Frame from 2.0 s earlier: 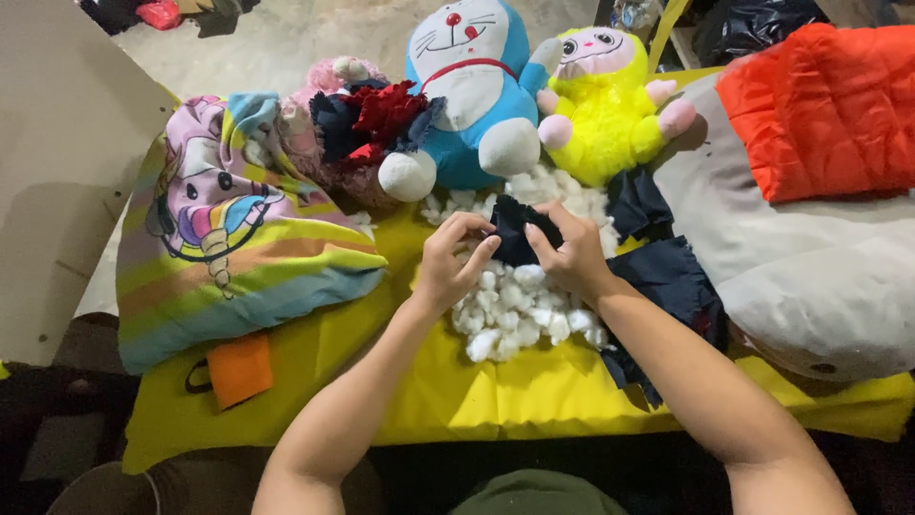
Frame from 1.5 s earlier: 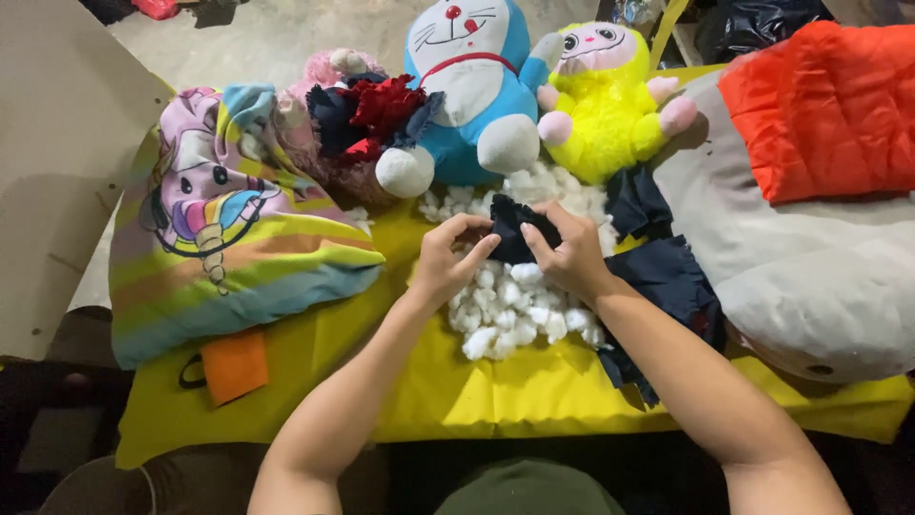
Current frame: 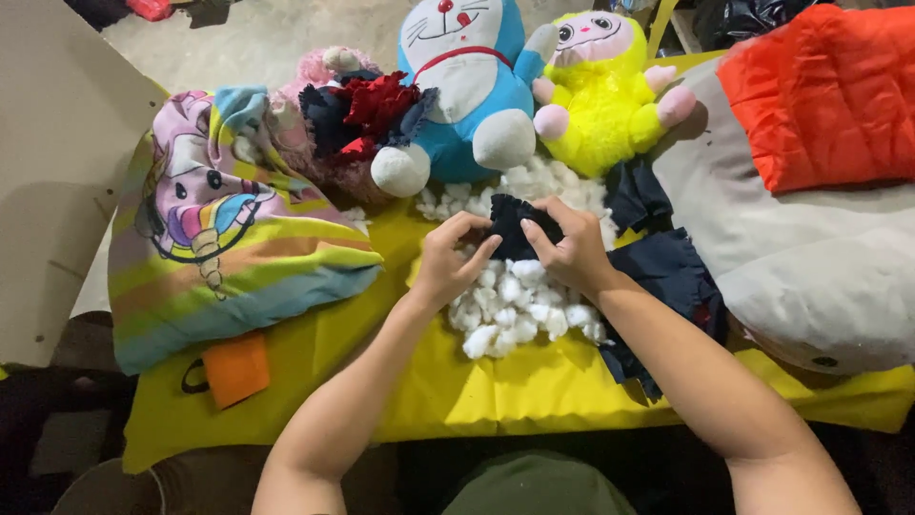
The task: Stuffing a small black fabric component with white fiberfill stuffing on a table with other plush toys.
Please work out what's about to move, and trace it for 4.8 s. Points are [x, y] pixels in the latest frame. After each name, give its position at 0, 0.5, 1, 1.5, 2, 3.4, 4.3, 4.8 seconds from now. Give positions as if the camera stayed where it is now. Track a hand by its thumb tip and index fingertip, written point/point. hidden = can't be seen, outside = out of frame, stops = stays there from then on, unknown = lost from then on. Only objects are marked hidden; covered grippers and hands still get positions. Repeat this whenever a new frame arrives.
small black fabric pouch: [516, 227] [517, 233] [499, 225] [489, 225] [490, 231] [545, 189] [498, 224] [503, 218]
left hand: [495, 234]/[494, 227] [506, 245]/[492, 240] [501, 249]/[483, 241] [502, 245]/[490, 240] [505, 249]/[489, 248] [481, 241]/[485, 213] [482, 228]/[475, 217] [494, 239]/[476, 231]
right hand: [527, 219]/[526, 213] [531, 243]/[517, 210] [520, 218]/[519, 203] [507, 227]/[512, 214] [507, 241]/[509, 227] [582, 198]/[582, 181] [515, 228]/[517, 214] [524, 215]/[527, 204]

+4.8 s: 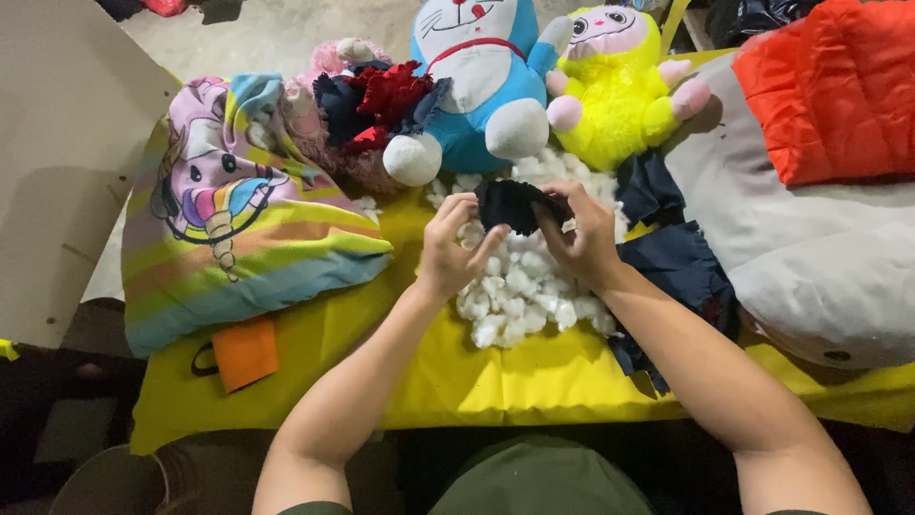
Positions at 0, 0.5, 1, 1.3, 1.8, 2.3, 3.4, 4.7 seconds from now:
small black fabric pouch: [515, 206] [507, 203] [512, 211] [508, 204] [503, 205] [497, 212] stops
left hand: [505, 227]/[487, 218] [490, 211]/[484, 210] [486, 216]/[493, 211] [501, 222]/[488, 196] [498, 227]/[489, 221] [514, 224]/[505, 221] [499, 217]/[480, 245] [486, 232]/[493, 220]
right hand: [535, 203]/[539, 192] [538, 198]/[527, 195] [534, 202]/[532, 190] [545, 200]/[538, 191] [545, 200]/[537, 195] [530, 212]/[532, 204] [535, 212]/[535, 210] [532, 218]/[528, 208]

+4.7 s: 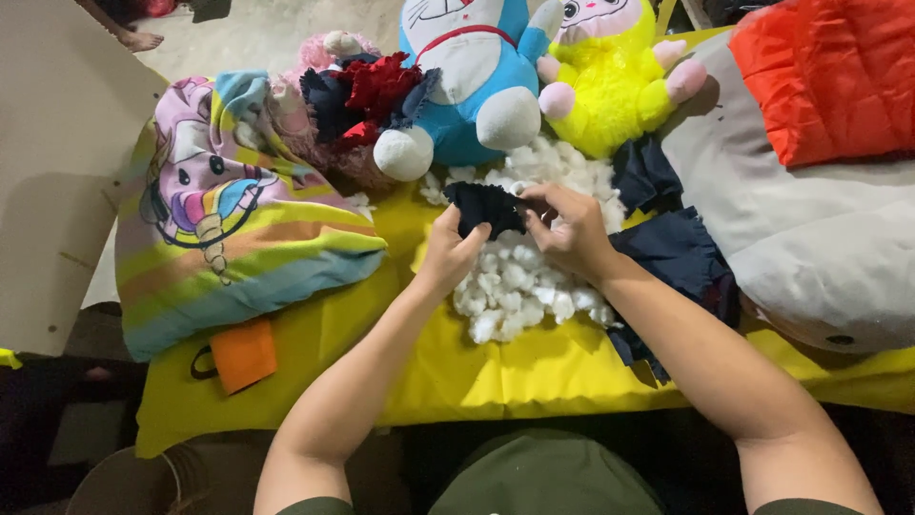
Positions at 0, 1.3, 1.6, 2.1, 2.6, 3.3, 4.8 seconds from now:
small black fabric pouch: [485, 209] [485, 208] [485, 209] [486, 209] [487, 209] [488, 201] [532, 170]
left hand: [481, 224]/[487, 213] [493, 222]/[487, 200] [499, 224]/[493, 209] [493, 227]/[490, 219] [498, 229]/[491, 221] [485, 216]/[475, 196] [494, 212]/[486, 221]
right hand: [525, 209]/[520, 199] [517, 208]/[520, 206] [520, 206]/[520, 204] [511, 208]/[516, 210] [512, 210]/[518, 211] [526, 193]/[531, 197] [549, 180]/[551, 183]

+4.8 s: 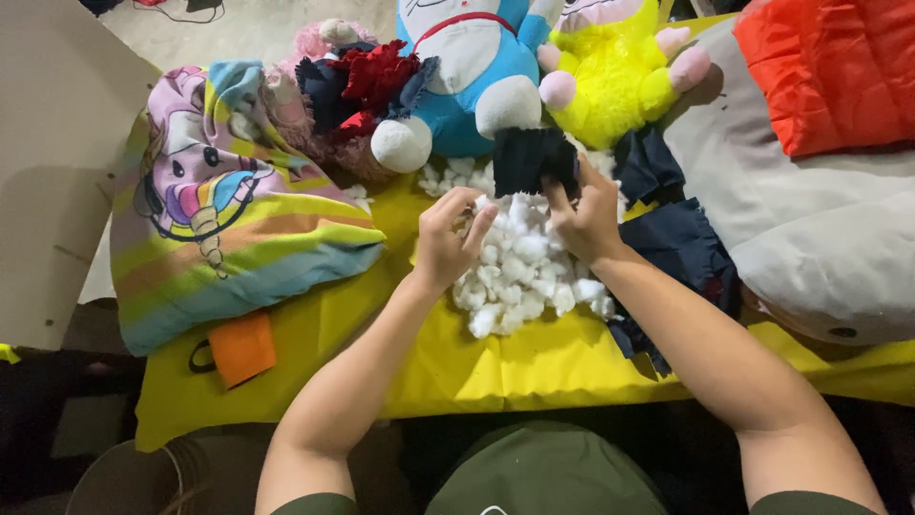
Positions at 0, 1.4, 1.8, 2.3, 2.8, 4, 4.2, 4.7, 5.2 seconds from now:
small black fabric pouch: [533, 162] [500, 182] [513, 199] [510, 201] [514, 198] [519, 196] [515, 201] [514, 202] [522, 201]
left hand: [495, 204]/[486, 213] [486, 200]/[482, 192] [499, 210]/[488, 191] [486, 212]/[490, 201] [499, 213]/[495, 200] [492, 206]/[497, 205] [490, 207]/[491, 208] [498, 205]/[503, 202] [490, 199]/[499, 189]
right hand: [550, 171]/[552, 174] [510, 202]/[528, 201] [504, 205]/[519, 189] [508, 210]/[516, 183] [515, 208]/[522, 194] [525, 189]/[532, 198] [516, 197]/[532, 204] [525, 194]/[525, 185] [519, 190]/[520, 177]

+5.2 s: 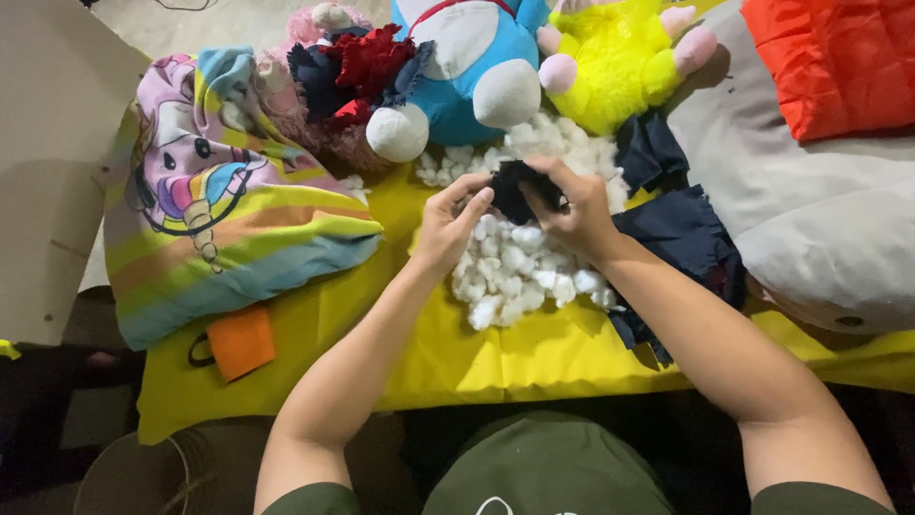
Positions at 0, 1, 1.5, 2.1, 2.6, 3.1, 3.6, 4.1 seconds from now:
left hand: [488, 189]/[497, 178] [496, 203]/[494, 195] [476, 187]/[464, 187] [503, 203]/[500, 195] [504, 205]/[494, 195] [497, 200]/[500, 193] [497, 196]/[485, 186] [503, 204]/[501, 195]
right hand: [518, 179]/[518, 166] [511, 196]/[513, 191] [521, 178]/[522, 177] [524, 177]/[520, 178] [521, 178]/[521, 177] [517, 178]/[518, 176] [527, 171]/[548, 140] [519, 181]/[534, 147]

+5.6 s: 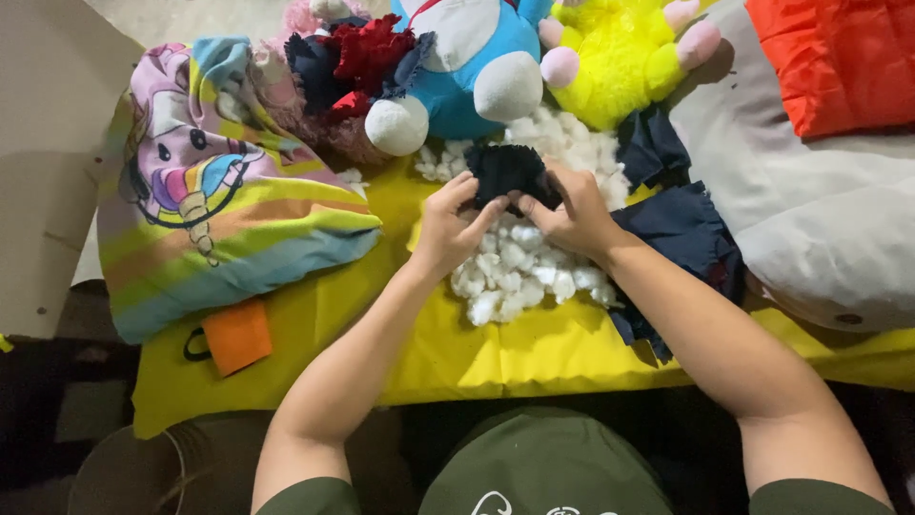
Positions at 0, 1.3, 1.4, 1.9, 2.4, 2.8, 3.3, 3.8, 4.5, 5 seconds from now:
left hand: [498, 199]/[485, 208] [481, 180]/[450, 141] [493, 192]/[468, 147] [486, 179]/[470, 167] [471, 173]/[460, 171] [489, 182]/[474, 177] [498, 190]/[488, 177] [487, 185]/[479, 179] [494, 183]/[490, 180] [498, 192]/[492, 181]
right hand: [512, 189]/[525, 185] [519, 176]/[520, 174] [514, 182]/[511, 179] [520, 179]/[527, 151] [506, 190]/[507, 181] [516, 188]/[520, 185] [511, 189]/[521, 188] [515, 191]/[523, 191] stops

